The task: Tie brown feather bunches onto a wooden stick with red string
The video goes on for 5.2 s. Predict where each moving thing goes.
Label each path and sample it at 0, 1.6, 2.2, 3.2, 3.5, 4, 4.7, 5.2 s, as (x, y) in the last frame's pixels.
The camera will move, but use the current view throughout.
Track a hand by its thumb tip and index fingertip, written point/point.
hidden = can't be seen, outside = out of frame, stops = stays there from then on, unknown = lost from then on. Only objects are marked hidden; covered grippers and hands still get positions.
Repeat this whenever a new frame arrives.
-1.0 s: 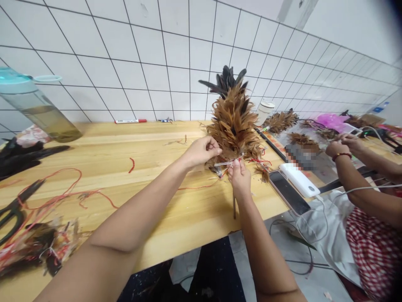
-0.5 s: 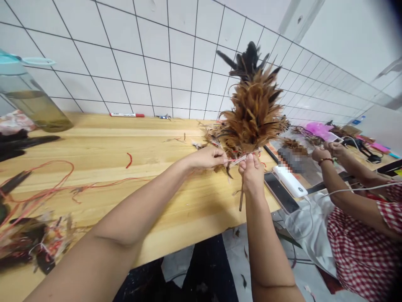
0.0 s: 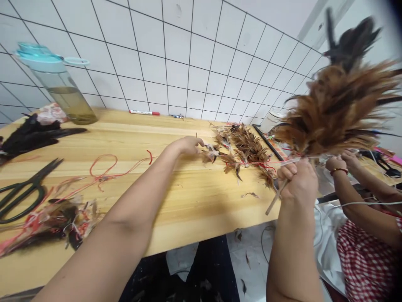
brown and black feather duster on wooden stick: (333, 109) outside hidden (292, 110) (293, 131) (323, 108) (230, 138) (224, 181)
long red string: (242, 164) (236, 217) hidden (231, 221) (231, 221) (231, 221) (266, 172) (247, 166)
small dark feather bunch with white binding: (210, 154) (210, 151) (202, 153) (202, 153) (202, 153) (202, 153) (202, 153) hidden
left hand: (199, 153)/(204, 146) (194, 143)/(194, 142) (279, 193)/(282, 180) (257, 157)/(252, 166) (247, 141)/(245, 155) (244, 143)/(237, 149) (257, 171)/(253, 175) (218, 131)/(218, 134)
right hand: (301, 152)/(303, 166) (381, 220)/(382, 224) unknown

